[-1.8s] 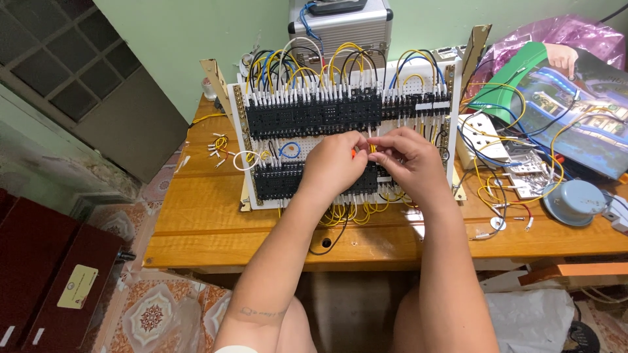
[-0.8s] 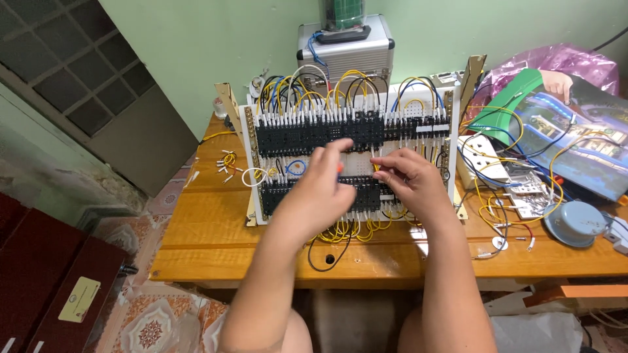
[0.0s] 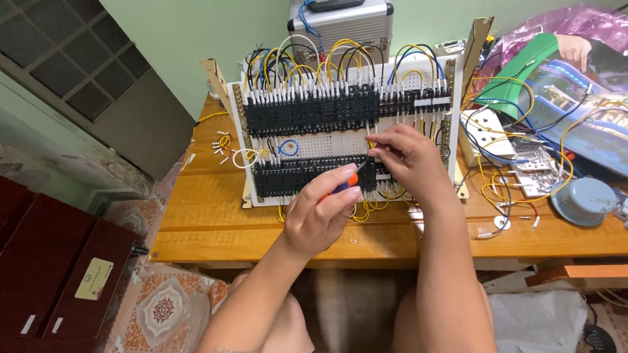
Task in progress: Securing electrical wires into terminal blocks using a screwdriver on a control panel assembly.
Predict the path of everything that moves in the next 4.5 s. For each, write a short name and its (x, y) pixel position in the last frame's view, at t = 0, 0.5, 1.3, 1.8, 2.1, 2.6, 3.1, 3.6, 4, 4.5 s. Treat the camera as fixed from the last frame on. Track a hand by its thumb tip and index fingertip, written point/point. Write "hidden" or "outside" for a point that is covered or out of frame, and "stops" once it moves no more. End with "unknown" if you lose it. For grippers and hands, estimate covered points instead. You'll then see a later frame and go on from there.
orange and blue screwdriver: (347, 182) (346, 193) (375, 202) (367, 195) (361, 187) (370, 193) (361, 186) (366, 191) (372, 197) (379, 203)
left hand: (360, 198)/(361, 189) (364, 201)/(377, 194) (391, 245)/(419, 226) (375, 222)/(392, 199) (377, 212)/(388, 179) (381, 220)/(402, 192) (385, 216)/(379, 179) (389, 222)/(392, 187) (395, 200)/(367, 158) (400, 192)/(376, 156)

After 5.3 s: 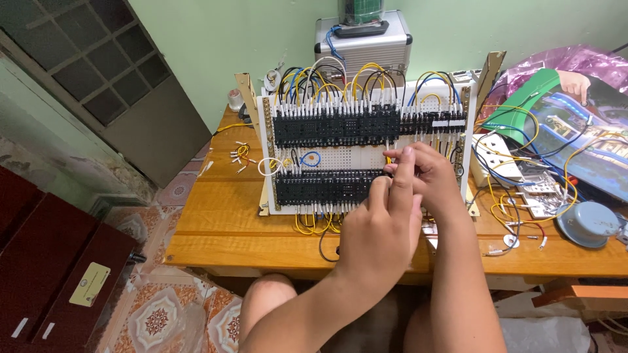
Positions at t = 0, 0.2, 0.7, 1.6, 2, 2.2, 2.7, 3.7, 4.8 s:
orange and blue screwdriver: hidden hidden hidden (370, 163) (371, 164) (360, 156) (377, 192) (389, 198) (392, 204)
left hand: (414, 198)/(408, 155) (399, 181)/(400, 144) (380, 168)/(379, 163) (383, 163)/(383, 164) (380, 169)/(380, 161) (360, 172)/(366, 136) (390, 202)/(385, 190) (399, 225)/(413, 244) (401, 236)/(418, 241)

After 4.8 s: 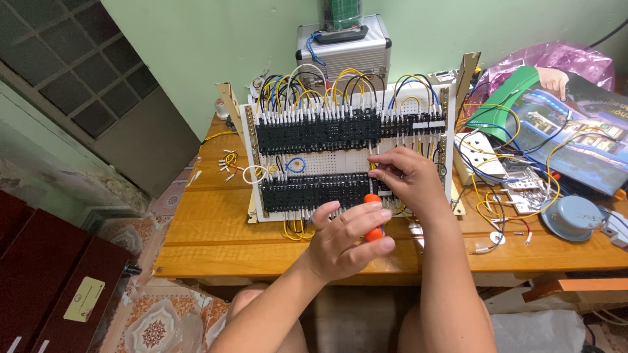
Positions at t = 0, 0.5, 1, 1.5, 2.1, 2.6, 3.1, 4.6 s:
orange and blue screwdriver: (373, 208) (371, 210) (372, 216) (371, 212) (370, 210) (370, 210) (341, 200) (368, 206)
left hand: (383, 239)/(398, 244) (384, 239)/(397, 245) (389, 242)/(403, 252) (383, 234)/(397, 242) (380, 230)/(397, 239) (382, 243)/(399, 246) (341, 224)/(344, 217) (381, 237)/(397, 238)
right hand: (370, 172)/(371, 161) (370, 171)/(371, 161) (370, 170)/(371, 160) (371, 170)/(370, 160) (370, 170)/(370, 160) (370, 172)/(369, 161) (377, 176)/(374, 158) (394, 149)/(395, 147)

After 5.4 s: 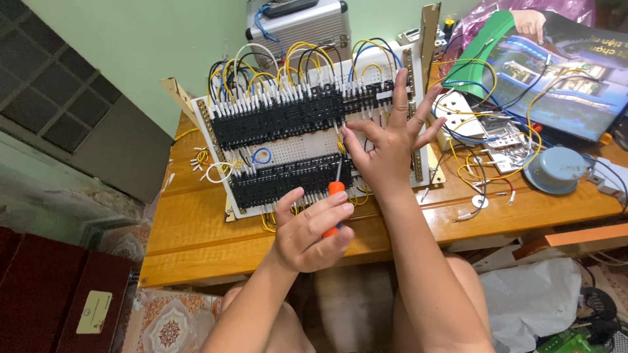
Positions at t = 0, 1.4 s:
orange and blue screwdriver: (336, 198) (315, 152)
left hand: (348, 236)/(364, 241) (313, 174)/(314, 161)

